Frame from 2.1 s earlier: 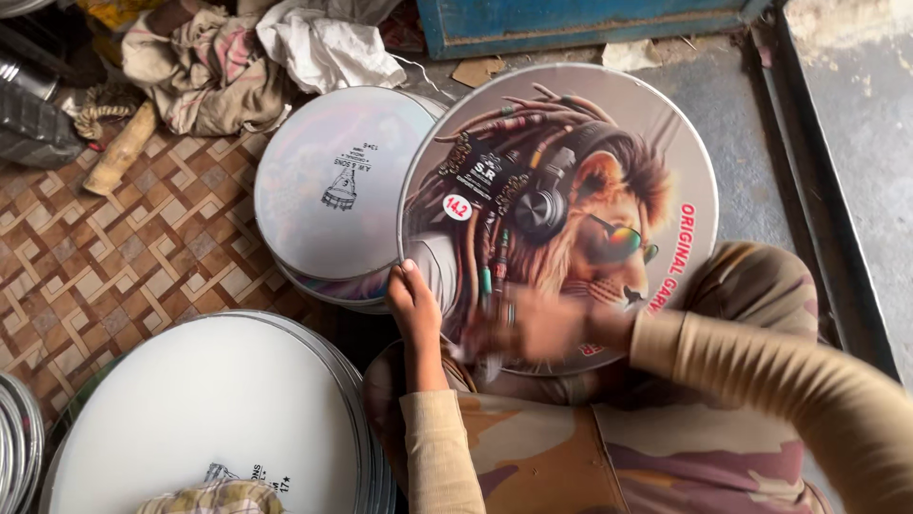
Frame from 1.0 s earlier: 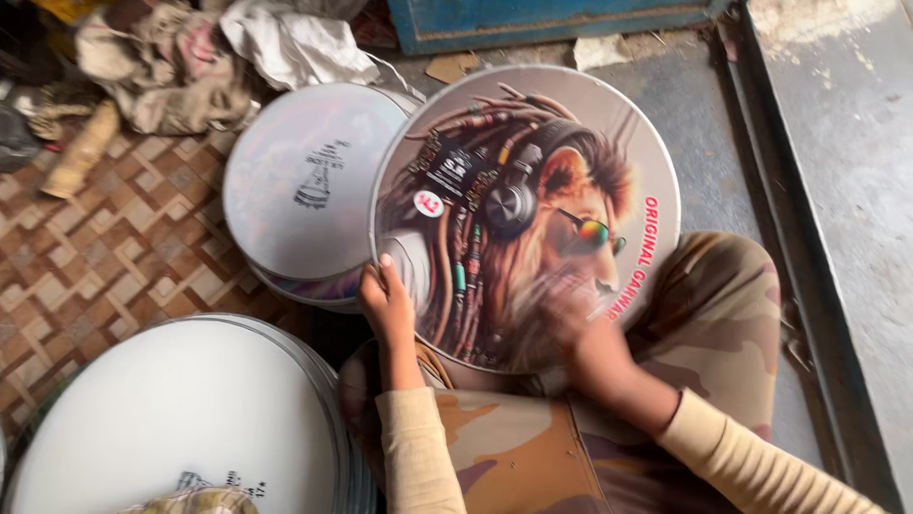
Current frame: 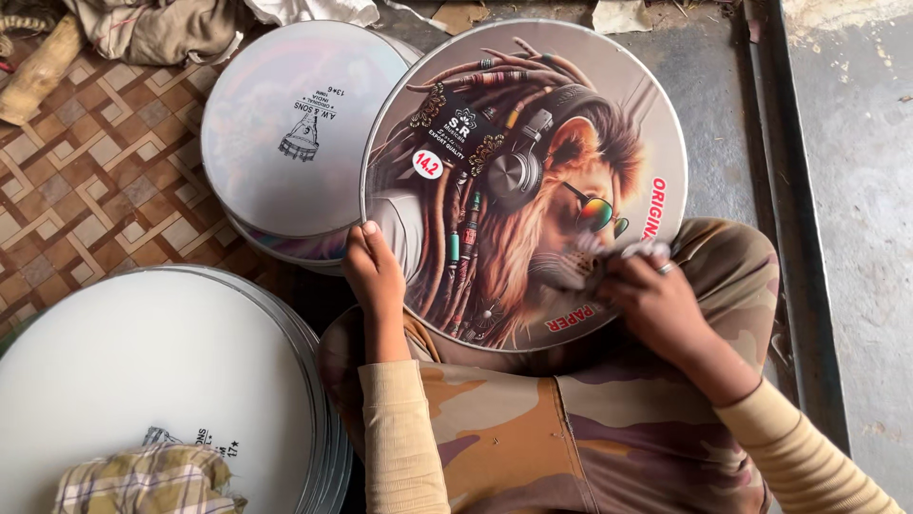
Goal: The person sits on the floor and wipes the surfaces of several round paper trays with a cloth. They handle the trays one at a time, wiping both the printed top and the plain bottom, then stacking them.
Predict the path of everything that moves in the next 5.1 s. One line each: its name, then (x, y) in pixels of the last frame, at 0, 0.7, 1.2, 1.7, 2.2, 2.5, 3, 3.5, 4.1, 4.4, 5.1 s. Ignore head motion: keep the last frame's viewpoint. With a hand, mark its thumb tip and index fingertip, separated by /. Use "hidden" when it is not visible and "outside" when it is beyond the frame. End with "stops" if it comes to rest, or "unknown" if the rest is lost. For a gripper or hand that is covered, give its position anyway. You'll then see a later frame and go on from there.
round tray with lion print: (524, 186) (529, 179) (534, 179) (543, 166) (536, 163) (538, 163) (534, 170) (529, 179) (538, 168) stops
small grey wiping cloth: (606, 271) (493, 317) (514, 307) (580, 83) (598, 89) (656, 155) (407, 135) (541, 115) (480, 122) (431, 277) (415, 261)
left hand: (371, 222)/(378, 242) (362, 225)/(373, 243) (373, 217)/(375, 247) (398, 225)/(384, 246) (379, 218)/(378, 248) (383, 220)/(379, 249) (386, 225)/(378, 242) (362, 231)/(372, 248) (375, 229)/(377, 248) stops
right hand: (624, 300)/(603, 292) (511, 322)/(481, 306) (544, 329)/(514, 309) (600, 73)/(635, 14) (581, 107)/(618, 45) (661, 165)/(690, 126) (430, 196)/(395, 163) (538, 155)/(537, 116) (505, 160)/(496, 111) (446, 272)/(424, 244) (423, 273)/(403, 244)

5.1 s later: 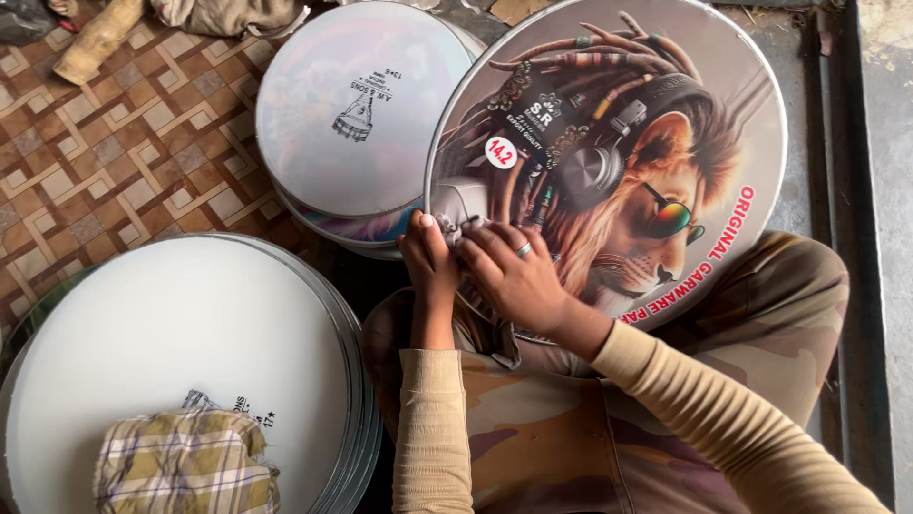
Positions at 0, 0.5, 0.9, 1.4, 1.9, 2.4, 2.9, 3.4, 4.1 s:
round tray with lion print: (605, 168) (604, 167) (602, 169) (598, 172) (604, 139) (576, 138) (573, 136) (567, 145) (560, 175)
small grey wiping cloth: (474, 254) (486, 259) (538, 168) (558, 349) (580, 405) (614, 418) (614, 418) (614, 418) (661, 238)
left hand: (429, 217)/(436, 228) (435, 221)/(437, 236) (436, 223)/(436, 238) (429, 219)/(430, 245) (400, 228)/(411, 250) (370, 256)/(387, 266) (370, 245)/(387, 267) (380, 242)/(396, 261) (405, 223)/(407, 254)
right hand: (476, 266)/(460, 236) (486, 247)/(472, 233) (534, 174)/(532, 156) (565, 335)/(539, 316) (612, 493)/(585, 470) (683, 324)/(724, 281) (733, 350)/(825, 312) (626, 390)/(624, 349) (647, 251)/(661, 236)

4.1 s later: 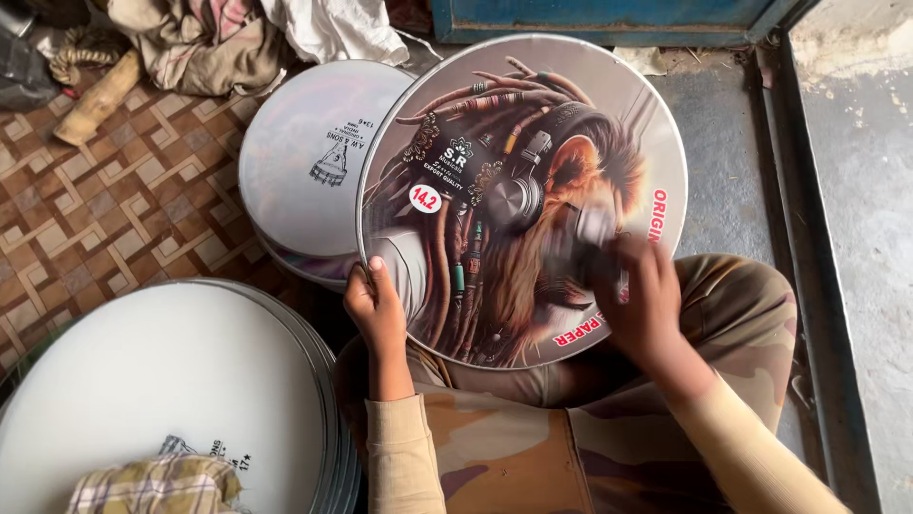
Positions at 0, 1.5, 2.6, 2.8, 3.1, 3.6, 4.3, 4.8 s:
round tray with lion print: (522, 201) (463, 243) hidden hidden hidden hidden hidden hidden
white round tray with black logo: (338, 158) (338, 158) (338, 158) (344, 153) (342, 150) (362, 172) (364, 168) (428, 178)
small grey wiping cloth: (596, 257) (584, 282) (570, 246) (560, 239) (557, 239) (562, 253) (567, 257) (570, 251)
left hand: (378, 257)/(382, 286) (339, 301)/(346, 309) (369, 206)/(343, 197) (390, 226)/(353, 205) (425, 219)/(397, 188) (451, 233)/(447, 216) (422, 225)/(423, 196) (505, 240)/(501, 217)
right hand: (607, 269)/(617, 253) (610, 287)/(614, 269) (574, 257)/(575, 240) (571, 247)/(571, 231) (570, 249)/(569, 233) (567, 255)/(567, 238) (569, 257)/(569, 239) (570, 254)/(566, 232)

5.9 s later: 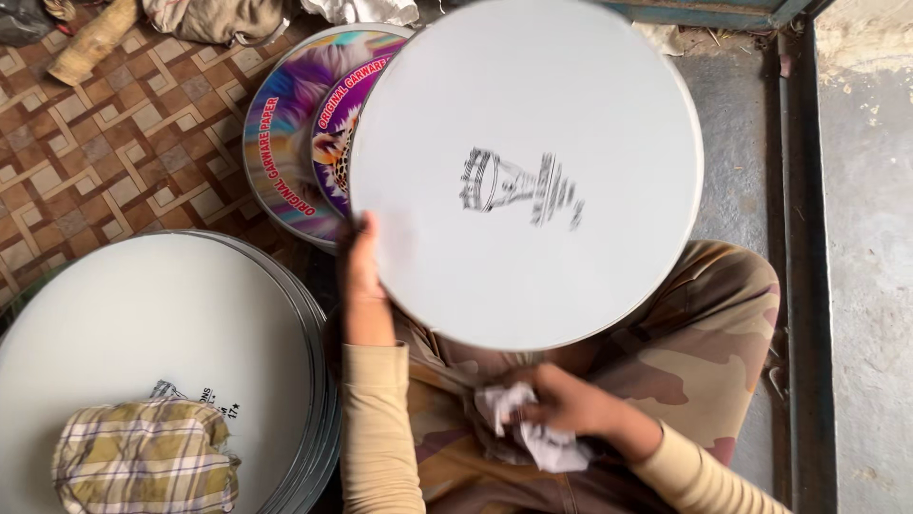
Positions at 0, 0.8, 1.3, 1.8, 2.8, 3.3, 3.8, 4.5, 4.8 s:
white round tray with black logo: (526, 174) (548, 216) (532, 209) (529, 207) (556, 213) (541, 225) (545, 216) (542, 226) (548, 218)
small grey wiping cloth: (528, 425) (506, 324) (494, 311) (481, 333) (457, 142) (543, 81) (576, 149) (649, 179) (546, 339)
left hand: (376, 218)/(381, 203) (395, 188)/(393, 207) (383, 188)/(381, 203) (378, 190)/(371, 214) (394, 184)/(393, 211) (394, 189)/(388, 215) (403, 184)/(399, 199) stops
right hand: (528, 406)/(509, 372) (544, 333)/(516, 317) (538, 307)/(521, 293) (530, 338)/(509, 320) (461, 189)/(467, 173) (556, 134)/(556, 127) (600, 209)/(593, 212) (654, 236)/(653, 227) (600, 355)/(576, 333)

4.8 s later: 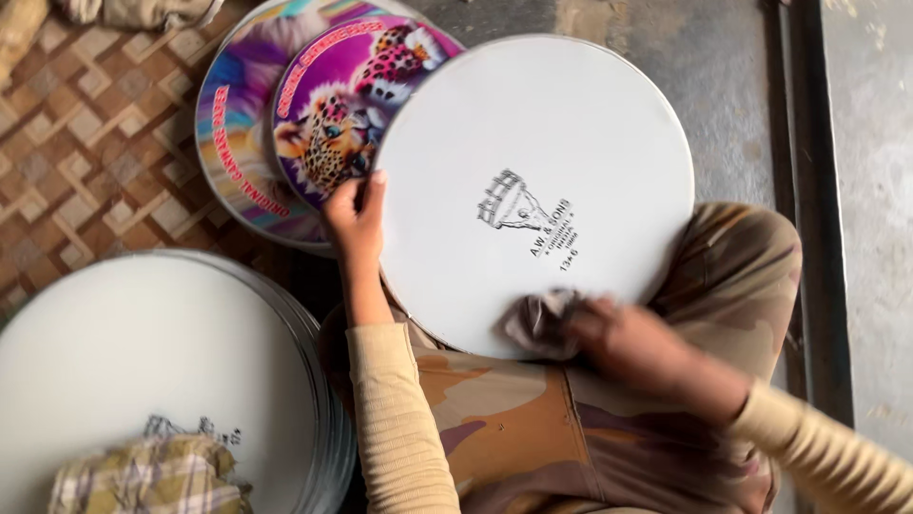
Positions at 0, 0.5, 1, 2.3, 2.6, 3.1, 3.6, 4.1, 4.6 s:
white round tray with black logo: (534, 197) (531, 201) (541, 200) (462, 138) (479, 201) (488, 208) (513, 164) (541, 168) (536, 162)
small grey wiping cloth: (542, 323) (515, 332) (427, 321) (668, 175) (696, 169) (673, 167) (598, 201) (591, 127) (504, 45)
left hand: (381, 176)/(377, 198) (380, 173)/(376, 197) (383, 176)/(380, 192) (432, 304)/(408, 334) (553, 275)/(553, 284) (374, 201)/(331, 198) (350, 188)/(350, 198) (374, 183)/(367, 179) (384, 182)/(366, 175)
right hand: (598, 334)/(572, 314) (570, 335)/(556, 326) (477, 316)/(452, 295) (662, 201)/(669, 186) (691, 191)/(697, 172) (669, 192)/(673, 181) (608, 241)/(612, 215) (570, 210)/(568, 193) (526, 119)/(520, 83)

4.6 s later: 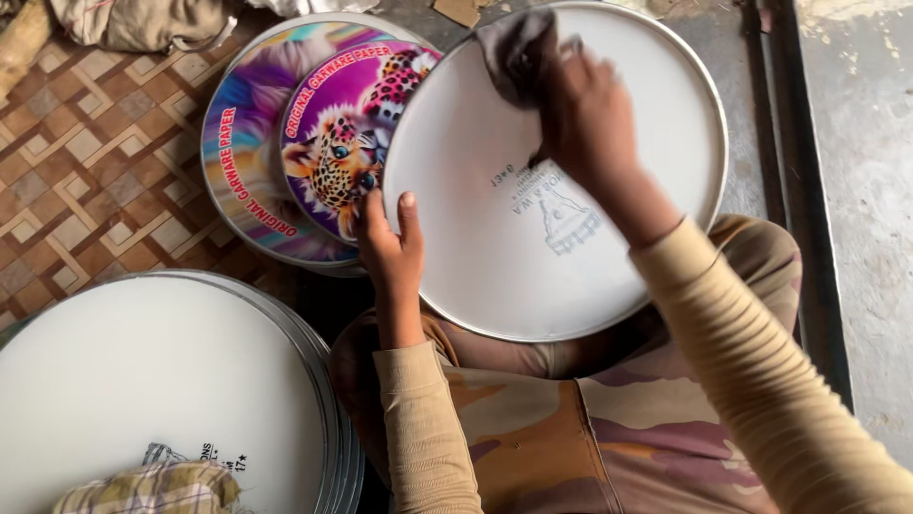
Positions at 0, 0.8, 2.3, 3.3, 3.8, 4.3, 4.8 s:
white round tray with black logo: (555, 171) (567, 165) (564, 164) (559, 174) (563, 180) outside hidden
small grey wiping cloth: (521, 60) (473, 294) (656, 50) (587, 240) (503, 309) (522, 231) (534, 233)
left hand: (408, 195)/(387, 188) (401, 189)/(400, 198) (427, 195)/(402, 209) (436, 210)/(406, 199) (425, 220)/(403, 216) (260, 148)/(271, 170) outside
right hand: (543, 130)/(537, 96) (483, 297)/(456, 277) (661, 144)/(652, 97) (620, 260)/(590, 248) (534, 323)/(515, 315) (546, 251)/(535, 234) (547, 241)/(538, 224)

